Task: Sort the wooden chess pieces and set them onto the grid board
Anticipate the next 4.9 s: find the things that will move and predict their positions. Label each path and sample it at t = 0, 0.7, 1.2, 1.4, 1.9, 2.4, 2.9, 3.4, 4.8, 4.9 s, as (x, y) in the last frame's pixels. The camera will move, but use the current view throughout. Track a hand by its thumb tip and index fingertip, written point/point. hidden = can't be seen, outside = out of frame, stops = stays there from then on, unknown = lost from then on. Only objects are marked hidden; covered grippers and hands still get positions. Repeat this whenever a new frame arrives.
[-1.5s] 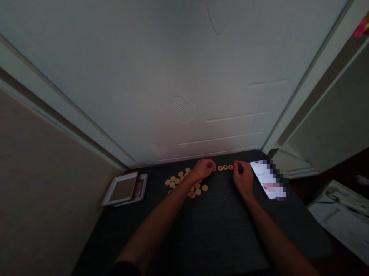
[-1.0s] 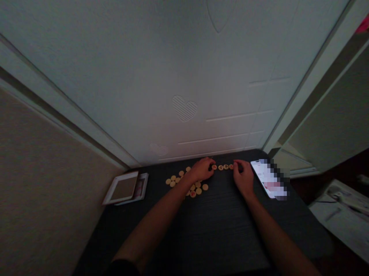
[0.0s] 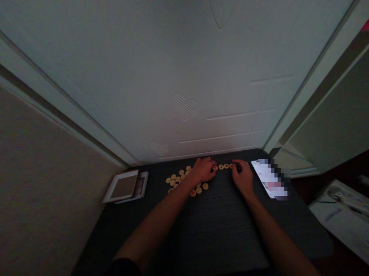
round wooden chess piece with black character: hidden hidden hidden hidden (194, 179) (194, 179) (193, 176) (209, 176) (219, 180) (224, 178)
left hand: (215, 172)/(216, 167) (193, 168)/(194, 166) (189, 181)/(190, 178) (189, 180)/(191, 178) (190, 181)/(189, 180) (189, 180)/(189, 180) (193, 179)/(194, 174) (211, 181)/(210, 177) (210, 178)/(212, 176) (208, 178)/(209, 176)
right hand: (234, 165)/(233, 162) (234, 165)/(233, 161) (234, 166)/(233, 163) (234, 166)/(233, 163) (234, 165)/(233, 162) (234, 166)/(233, 163) (234, 166)/(232, 163) (215, 180)/(213, 174) (220, 176)/(217, 171) (224, 172)/(222, 169)

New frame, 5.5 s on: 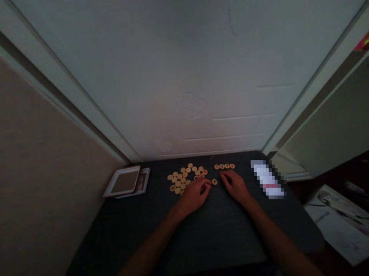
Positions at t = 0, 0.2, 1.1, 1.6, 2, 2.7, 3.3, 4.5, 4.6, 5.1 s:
round wooden chess piece with black character: (214, 182) (214, 183) (235, 173) stops
round wooden chess piece with black character: hidden hidden (196, 178) (196, 178) (196, 178) (194, 178) (217, 177) (228, 175) stops
left hand: (210, 187)/(212, 186) (202, 188)/(205, 187) (176, 190)/(177, 186) (176, 189)/(177, 186) (185, 196)/(183, 186) (164, 187)/(166, 182) (165, 185)/(166, 183) stops
right hand: (223, 177)/(219, 175) (218, 184)/(216, 178) (235, 176)/(235, 172) (233, 178)/(231, 174) (202, 187)/(196, 182) (195, 179)/(193, 180) (216, 180)/(212, 174) (228, 178)/(224, 174) (228, 180)/(225, 176) (230, 181)/(228, 175)

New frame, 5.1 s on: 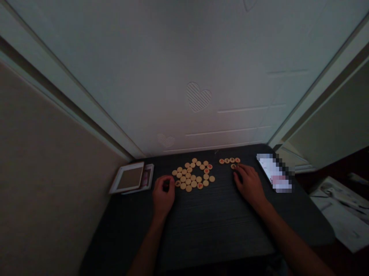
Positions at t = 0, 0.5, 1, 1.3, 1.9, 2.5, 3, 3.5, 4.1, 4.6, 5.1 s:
round wooden chess piece with red character: (210, 166) (210, 166) (210, 166) (210, 166) (210, 167) (217, 168) (227, 169) (226, 169) (228, 166) stops
round wooden chess piece with red character: (206, 171) (206, 171) (206, 171) (206, 171) hidden hidden (221, 170) (221, 169) (223, 166) stops
left hand: (172, 180)/(172, 178) (172, 180)/(172, 178) (172, 180)/(172, 178) (177, 181)/(175, 178) (202, 167)/(206, 159) (204, 177)/(208, 165) (214, 186)/(219, 177) (207, 182)/(211, 170) (208, 177)/(211, 168) (209, 180)/(212, 171) (186, 177)/(188, 166)
right hand: (235, 175)/(233, 169) (235, 175)/(235, 167) (236, 174)/(234, 167) (233, 176)/(231, 168) (211, 183)/(207, 170) (217, 182)/(212, 172) (223, 181)/(220, 170) (222, 182)/(220, 170) (223, 181)/(222, 167) (222, 180)/(221, 168) (222, 184)/(218, 174)

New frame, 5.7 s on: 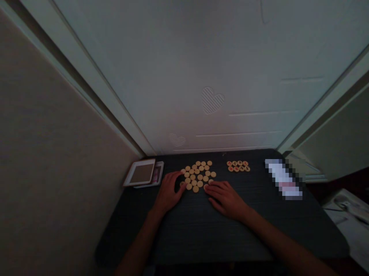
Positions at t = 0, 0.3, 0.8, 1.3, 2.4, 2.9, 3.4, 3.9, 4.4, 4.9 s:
round wooden chess piece with red character: (206, 187) (217, 187) (226, 172) (225, 170) stops
round wooden chess piece with black character: (182, 184) (183, 184) (183, 184) (183, 185) (221, 160) (223, 164) stops
left hand: (186, 185)/(184, 174) (184, 184)/(183, 179) (184, 186)/(184, 185) (183, 189)/(183, 185) (223, 163)/(223, 162) (220, 165)/(224, 162) (217, 162)/(220, 160) (193, 174)/(195, 166) (218, 176)/(217, 164) (202, 196)/(202, 171)
right hand: (211, 201)/(204, 192) (220, 195)/(215, 191) (228, 185)/(223, 174) (227, 186)/(223, 175) (233, 181)/(230, 183) (233, 179)/(232, 186) (226, 184)/(223, 175) (221, 194)/(217, 179) (226, 186)/(221, 176) (214, 193)/(211, 176)

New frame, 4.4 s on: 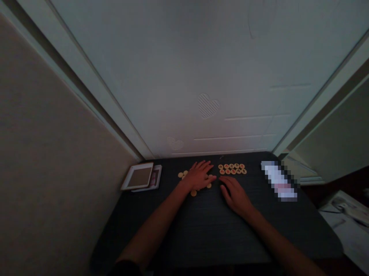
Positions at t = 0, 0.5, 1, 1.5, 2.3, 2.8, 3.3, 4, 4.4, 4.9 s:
round wooden chess piece: hidden hidden hidden (208, 186) (212, 189) (219, 185) (220, 180) (222, 182) (224, 178) (237, 176)
left hand: (215, 179)/(214, 167) (200, 199)/(199, 174) (200, 187)/(198, 169) (203, 189)/(201, 171) (209, 183)/(215, 175) (210, 188)/(213, 184) (209, 190)/(212, 189) stops
right hand: (222, 188)/(218, 179) (211, 196)/(209, 179) (203, 188)/(201, 173) (214, 198)/(209, 183) (217, 201)/(210, 193) (220, 190)/(216, 185) (221, 181)/(217, 177) (221, 183)/(219, 179) (225, 177)/(221, 175) (237, 177)/(237, 174)

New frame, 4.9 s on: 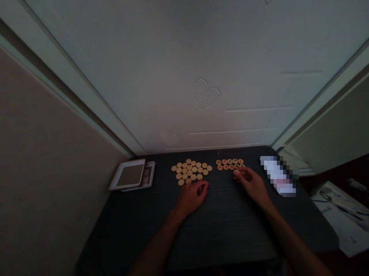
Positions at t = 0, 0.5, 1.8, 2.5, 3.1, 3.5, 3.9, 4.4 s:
round wooden chess piece: (236, 173) (245, 172) (245, 173) (245, 173) (245, 173) (245, 173) (245, 173) hidden
round wooden chess piece: (199, 176) (199, 176) (207, 182) (211, 184) (213, 183) (217, 187) (220, 182) (234, 176)
left hand: (206, 187)/(209, 186) (207, 187)/(209, 185) (208, 190)/(210, 185) (213, 188)/(213, 182) (213, 184)/(214, 179) (215, 188)/(215, 185) stops
right hand: (236, 174)/(235, 170) (245, 171)/(247, 171) (233, 185)/(231, 183) (220, 189)/(215, 185) (222, 189)/(218, 183) (219, 193)/(215, 186) (223, 184)/(222, 181) (235, 176)/(235, 175)

